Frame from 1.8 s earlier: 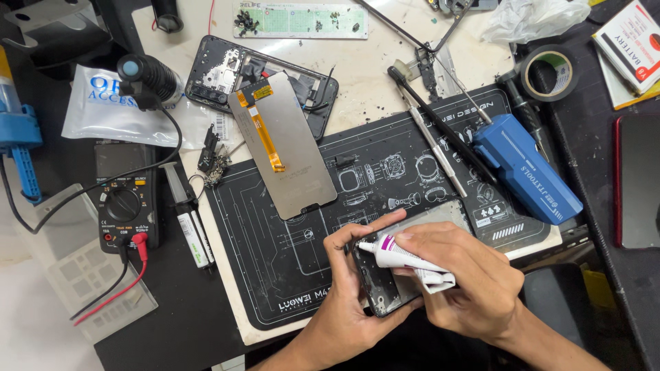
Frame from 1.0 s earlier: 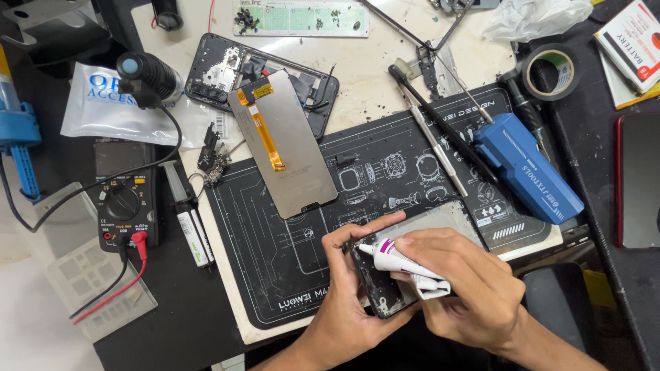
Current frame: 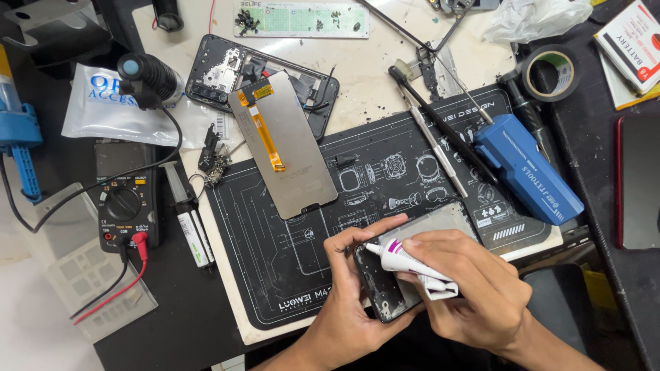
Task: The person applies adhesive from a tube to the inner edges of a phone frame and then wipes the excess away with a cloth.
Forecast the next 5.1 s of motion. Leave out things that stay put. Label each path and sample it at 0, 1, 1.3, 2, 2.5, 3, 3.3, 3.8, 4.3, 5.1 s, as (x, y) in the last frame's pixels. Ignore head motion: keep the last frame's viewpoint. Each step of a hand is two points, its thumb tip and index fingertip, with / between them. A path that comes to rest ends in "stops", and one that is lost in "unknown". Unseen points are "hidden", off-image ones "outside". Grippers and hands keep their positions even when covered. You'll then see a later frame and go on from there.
black and silver phone frame: (417, 257) (421, 258) (427, 246) (432, 252) (428, 236) (426, 248) (428, 249) (433, 266) (422, 307) (423, 303)
white and purple adhesive tube: (411, 267) (630, 193) (560, 221) (571, 207) (494, 299) (437, 288) (435, 288) (595, 169) (470, 174) (483, 170)
left hand: (422, 309)/(373, 233) (412, 311)/(344, 231) (442, 320)/(353, 224) (393, 210)/(462, 219) (408, 186)/(446, 175) (412, 193)/(450, 179) (411, 198)/(449, 185) (421, 203)/(465, 204) (448, 255)/(482, 262) (443, 245)/(474, 255)
right hand: (400, 266)/(412, 239) (652, 205)/(592, 194) (594, 228)/(499, 194) (610, 202)/(526, 181) (472, 307)/(485, 270) (420, 288)/(427, 257) (418, 287)/(428, 259) (574, 184)/(590, 170) (466, 178)/(481, 169) (427, 353)/(399, 277)

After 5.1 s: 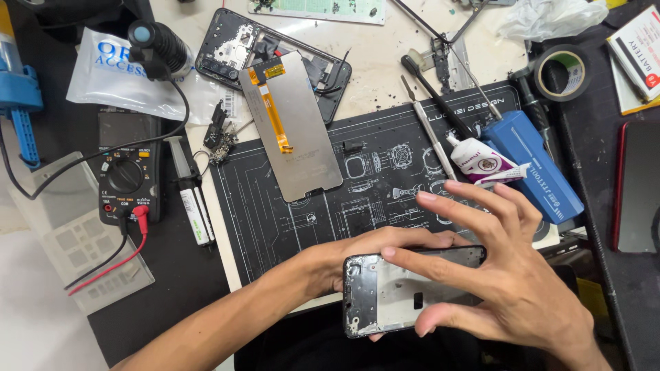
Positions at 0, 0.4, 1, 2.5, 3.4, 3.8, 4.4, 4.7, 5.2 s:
black and silver phone frame: (415, 292) (416, 293) (412, 295) (409, 267) (412, 238) (410, 233) stops
white and purple adhesive tube: (486, 162) (486, 162) (486, 162) (481, 169) (430, 280) (419, 277) (403, 279) stops
left hand: (439, 236)/(468, 248) (441, 235)/(475, 250) (441, 240)/(468, 248) (427, 207)/(467, 224) (407, 178)/(444, 172) (402, 173)/(439, 165) (398, 172)/(435, 165) stops
right hand: (418, 338)/(395, 264) (421, 339)/(400, 263) (412, 341)/(392, 267) (496, 200)/(501, 179) (423, 291)/(432, 254) (407, 287)/(418, 249) (393, 282)/(407, 250) stops

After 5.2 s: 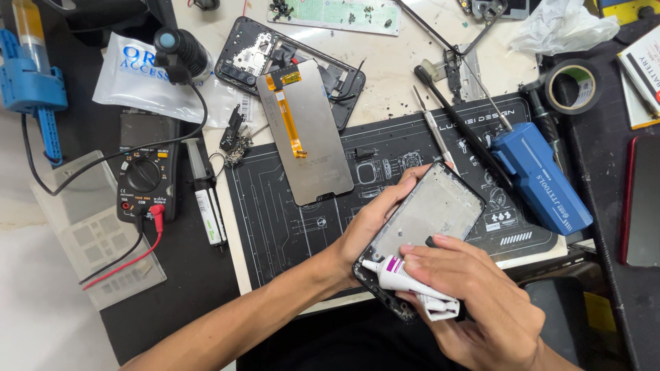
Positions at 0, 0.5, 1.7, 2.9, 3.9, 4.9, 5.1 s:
white and purple adhesive tube: (410, 283) (415, 280) (422, 273) (423, 268) (426, 263) (432, 258) (433, 256)
right hand: (401, 281)/(415, 256) (404, 279)/(418, 254) (414, 269)/(428, 248) (417, 270)/(430, 247) (419, 267)/(432, 244) (428, 261)/(438, 237) (428, 261)/(438, 237)

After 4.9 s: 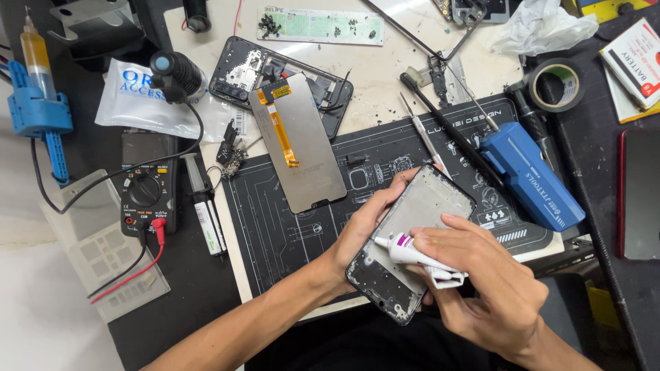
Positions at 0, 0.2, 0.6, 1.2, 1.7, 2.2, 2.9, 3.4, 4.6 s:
black and silver phone frame: (410, 243) (411, 243) (411, 243) (410, 244) (410, 244) (409, 244) (398, 257) (394, 264) (394, 265)
white and purple adhesive tube: (419, 257) (419, 255) (420, 255) (423, 252) (424, 250) (427, 247) (433, 250) (416, 267) (417, 260)
left hand: (397, 183)/(432, 174) (397, 183)/(430, 174) (396, 181)/(431, 171) (397, 183)/(432, 172) (397, 183)/(432, 172) (399, 182)/(435, 171) (398, 183)/(438, 184) (396, 180)/(431, 189) (395, 181)/(430, 191)
right hand: (416, 261)/(423, 236) (416, 261)/(423, 236) (414, 260)/(423, 236) (416, 258)/(425, 234) (420, 254)/(427, 231) (424, 252)/(430, 231) (432, 252)/(437, 227) (407, 271)/(418, 247) (412, 264)/(420, 242)

